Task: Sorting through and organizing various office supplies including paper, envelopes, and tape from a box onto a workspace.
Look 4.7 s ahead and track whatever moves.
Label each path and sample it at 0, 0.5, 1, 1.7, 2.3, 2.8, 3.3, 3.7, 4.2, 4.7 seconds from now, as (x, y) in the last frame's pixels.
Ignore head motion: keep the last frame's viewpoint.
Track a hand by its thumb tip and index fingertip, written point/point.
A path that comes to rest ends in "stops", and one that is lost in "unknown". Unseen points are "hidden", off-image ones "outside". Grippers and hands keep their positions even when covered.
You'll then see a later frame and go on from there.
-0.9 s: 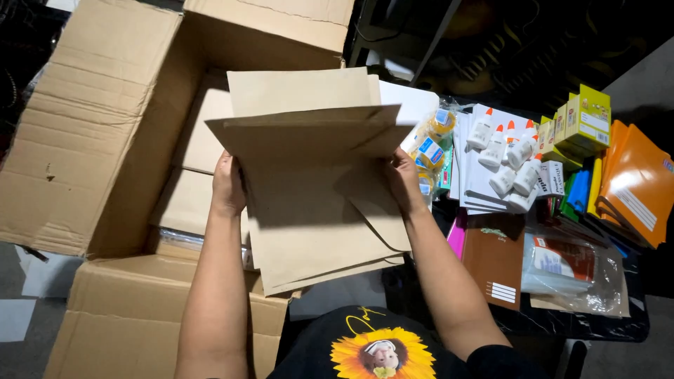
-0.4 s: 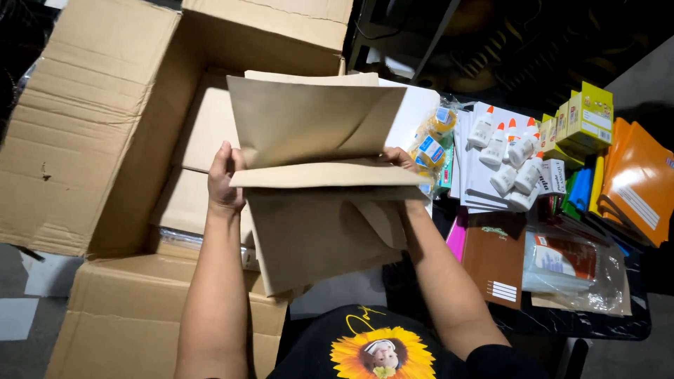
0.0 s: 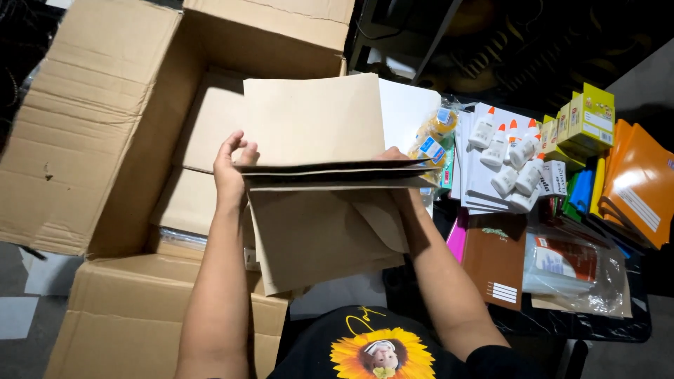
right hand: (365, 169)/(380, 178) (382, 164)/(378, 161) (388, 166)/(381, 163) (401, 172)/(389, 157) (391, 162)/(388, 161) (407, 169)/(397, 154) (389, 165)/(389, 166) (390, 163)/(389, 164) (389, 169)/(390, 166) (391, 164)/(390, 162)

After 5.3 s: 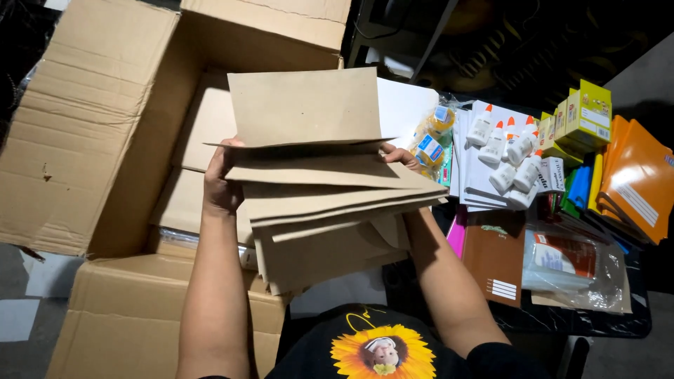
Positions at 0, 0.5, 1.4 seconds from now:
stack of brown envelopes: (324, 174) (324, 174) (321, 156)
right hand: (388, 165)/(387, 159) (404, 170)/(388, 160) (382, 154)/(381, 150)

